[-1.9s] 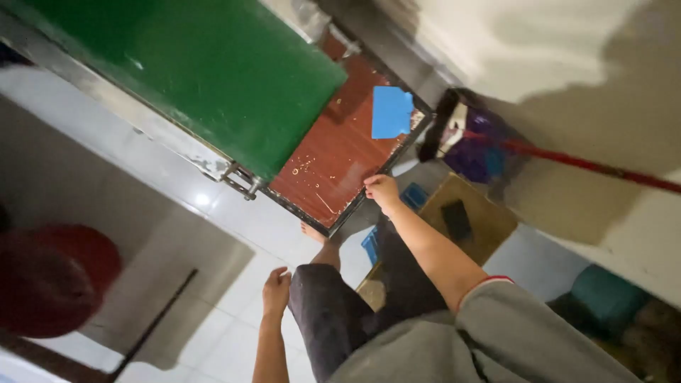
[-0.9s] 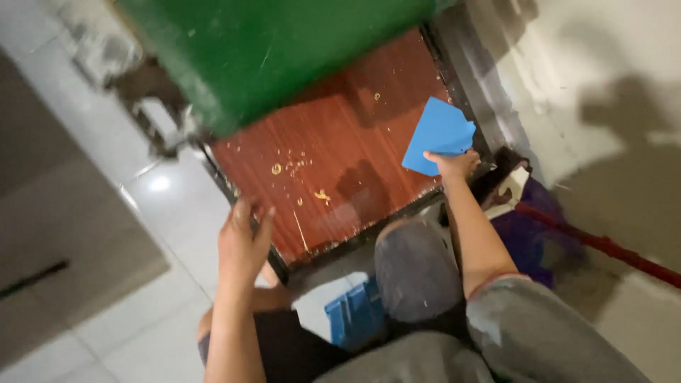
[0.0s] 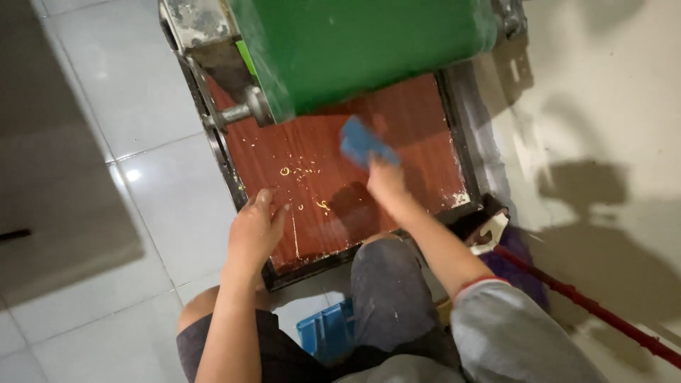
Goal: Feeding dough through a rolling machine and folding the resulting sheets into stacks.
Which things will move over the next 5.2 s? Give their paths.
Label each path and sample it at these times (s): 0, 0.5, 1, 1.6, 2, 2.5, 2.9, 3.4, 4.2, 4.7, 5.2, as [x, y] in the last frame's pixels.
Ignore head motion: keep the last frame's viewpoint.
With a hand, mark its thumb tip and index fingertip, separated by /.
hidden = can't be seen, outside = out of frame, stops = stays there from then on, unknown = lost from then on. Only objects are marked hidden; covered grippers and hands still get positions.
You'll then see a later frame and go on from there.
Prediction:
blue plastic dough scraper: [364, 144] [406, 98] [276, 146] [254, 138] [308, 152] [325, 176] [390, 149] [407, 154] [321, 134] [302, 185] [350, 205]
small pile of dough scraps: [303, 184] [303, 184] [303, 184] [303, 184] [308, 194] [310, 205] [319, 200] stops
left hand: [292, 208]/[275, 204] [285, 218]/[269, 214] [285, 217]/[276, 210] [279, 213]/[264, 209] [278, 213]/[264, 207] [277, 217]/[261, 208] [273, 218]/[259, 209] [268, 221]/[252, 218] [269, 220]/[254, 219] [271, 226]/[256, 212] [258, 231]/[243, 224]
right hand: [376, 173]/[374, 156] [405, 120]/[406, 100] [319, 145]/[288, 144] [288, 152]/[269, 156] [328, 154]/[324, 155] [342, 184]/[327, 177] [401, 185]/[400, 159] [413, 195]/[417, 194] [339, 169]/[333, 136] [332, 184]/[306, 190] [382, 211]/[356, 200]

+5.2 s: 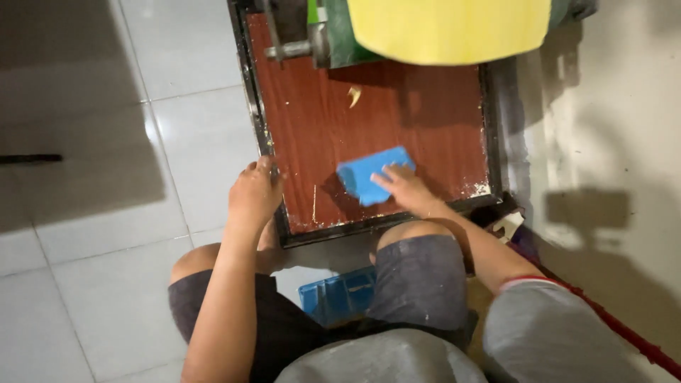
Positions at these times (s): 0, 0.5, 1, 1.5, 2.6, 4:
blue plastic dough scraper: [372, 173] [431, 129] [401, 163] [439, 164] [418, 144] [460, 173]
small pile of dough scraps: [344, 163] [344, 163] [371, 173] [365, 174] [407, 144] hidden
left hand: [284, 179]/[271, 170] [343, 144]/[323, 111] [376, 194]/[371, 155] [369, 195]/[364, 143] [357, 164]/[347, 140] [312, 170]/[302, 146]
right hand: [402, 185]/[378, 170] [443, 162]/[439, 137] [418, 179]/[404, 162] [441, 175]/[448, 167] [419, 152]/[424, 150] [495, 151]/[503, 136]

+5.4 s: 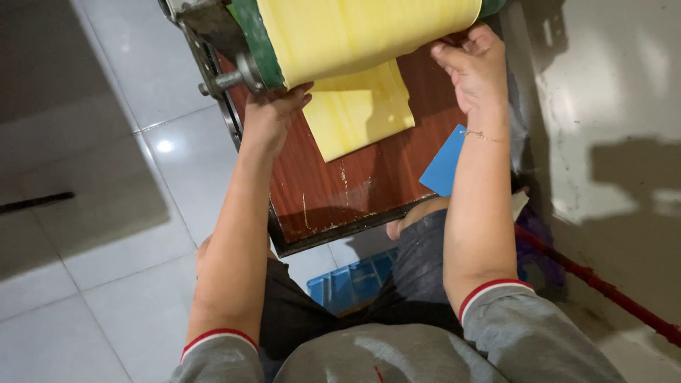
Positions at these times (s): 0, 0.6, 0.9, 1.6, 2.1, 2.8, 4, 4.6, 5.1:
long yellow dough sheet: [362, 62] [361, 64] [358, 65] [359, 63] [357, 66] [354, 67] [362, 70] [362, 86] [363, 88]
left hand: [304, 94]/[298, 74] [315, 105]/[313, 104] [322, 124]/[316, 125] [324, 143]/[313, 148] [329, 144]/[310, 146] [321, 152]/[308, 152] [319, 113]/[316, 110] [322, 149]/[303, 152] [314, 164]/[310, 156]
right hand: [435, 47]/[453, 36] [428, 57]/[441, 66] [413, 72]/[421, 74] [398, 98]/[403, 99] [387, 105]/[402, 103] [395, 114]/[407, 105] [412, 92]/[407, 78] [396, 122]/[416, 112] [403, 131]/[408, 126]

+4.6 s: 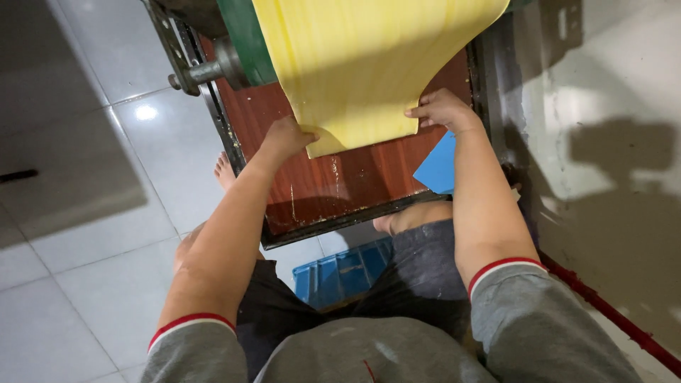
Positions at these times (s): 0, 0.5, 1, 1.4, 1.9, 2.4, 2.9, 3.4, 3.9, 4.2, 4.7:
left hand: [317, 138]/[296, 140] [308, 152]/[303, 142] [301, 144]/[291, 133] [320, 100]/[297, 80] [324, 92]/[321, 85] [324, 122]/[318, 113] [332, 149]/[310, 141] [319, 157]/[309, 147] [314, 162]/[308, 148] [316, 123]/[279, 92] [335, 89]/[328, 71]
right hand: [399, 114]/[421, 102] [405, 122]/[410, 116] [405, 118]/[418, 114] [425, 62]/[434, 25] [435, 64]/[435, 51] [416, 103]/[413, 78] [403, 122]/[411, 113] [404, 128]/[409, 119] [405, 121]/[412, 110] [415, 90]/[438, 56] [449, 49]/[455, 34]

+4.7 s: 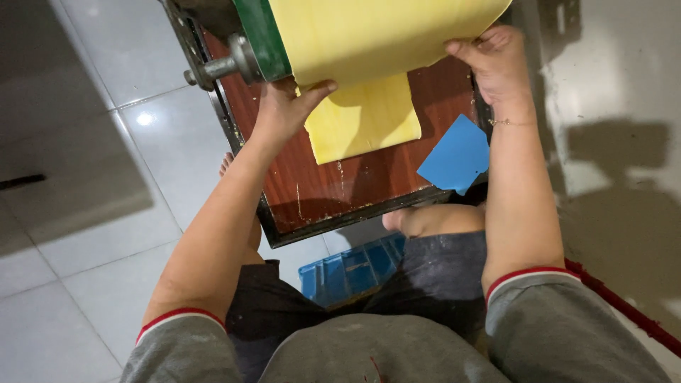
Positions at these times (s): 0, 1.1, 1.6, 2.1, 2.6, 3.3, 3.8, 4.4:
long yellow dough sheet: [370, 62] [370, 73] [368, 73] [365, 73] [368, 65] [375, 66] [374, 72] [371, 77]
left hand: [335, 88]/[328, 72] [334, 153]/[312, 144] [325, 159]/[310, 161] [328, 161]/[307, 163] [324, 130]/[291, 103] [331, 92]/[292, 115] [333, 116]/[325, 127] [335, 147]/[318, 149]
right hand: [444, 48]/[449, 33] [406, 121]/[419, 122] [411, 134]/[419, 128] [408, 134]/[418, 134] [409, 112]/[430, 100] [436, 69]/[434, 55] [421, 105]/[421, 97] [415, 132]/[423, 124]

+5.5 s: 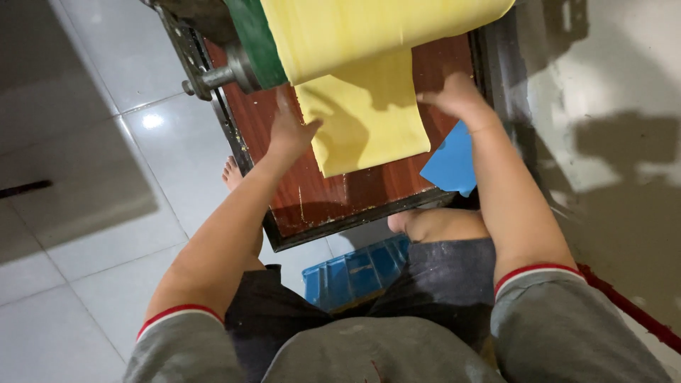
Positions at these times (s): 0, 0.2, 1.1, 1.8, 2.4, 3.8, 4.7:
long yellow dough sheet: [370, 66] [370, 66] [375, 72] [373, 78] [370, 83] [368, 68] [369, 62]
left hand: [320, 124]/[282, 91] [331, 98]/[296, 79] [330, 94]/[330, 83] [334, 112]/[299, 129] [336, 151]/[322, 151] [333, 103]/[298, 65] [327, 89]/[309, 105]
right hand: [414, 99]/[445, 73] [423, 71]/[446, 30] [446, 63]/[448, 49] [428, 87]/[426, 74] [413, 119]/[421, 116] [422, 81]/[456, 70] [441, 54]/[441, 37]

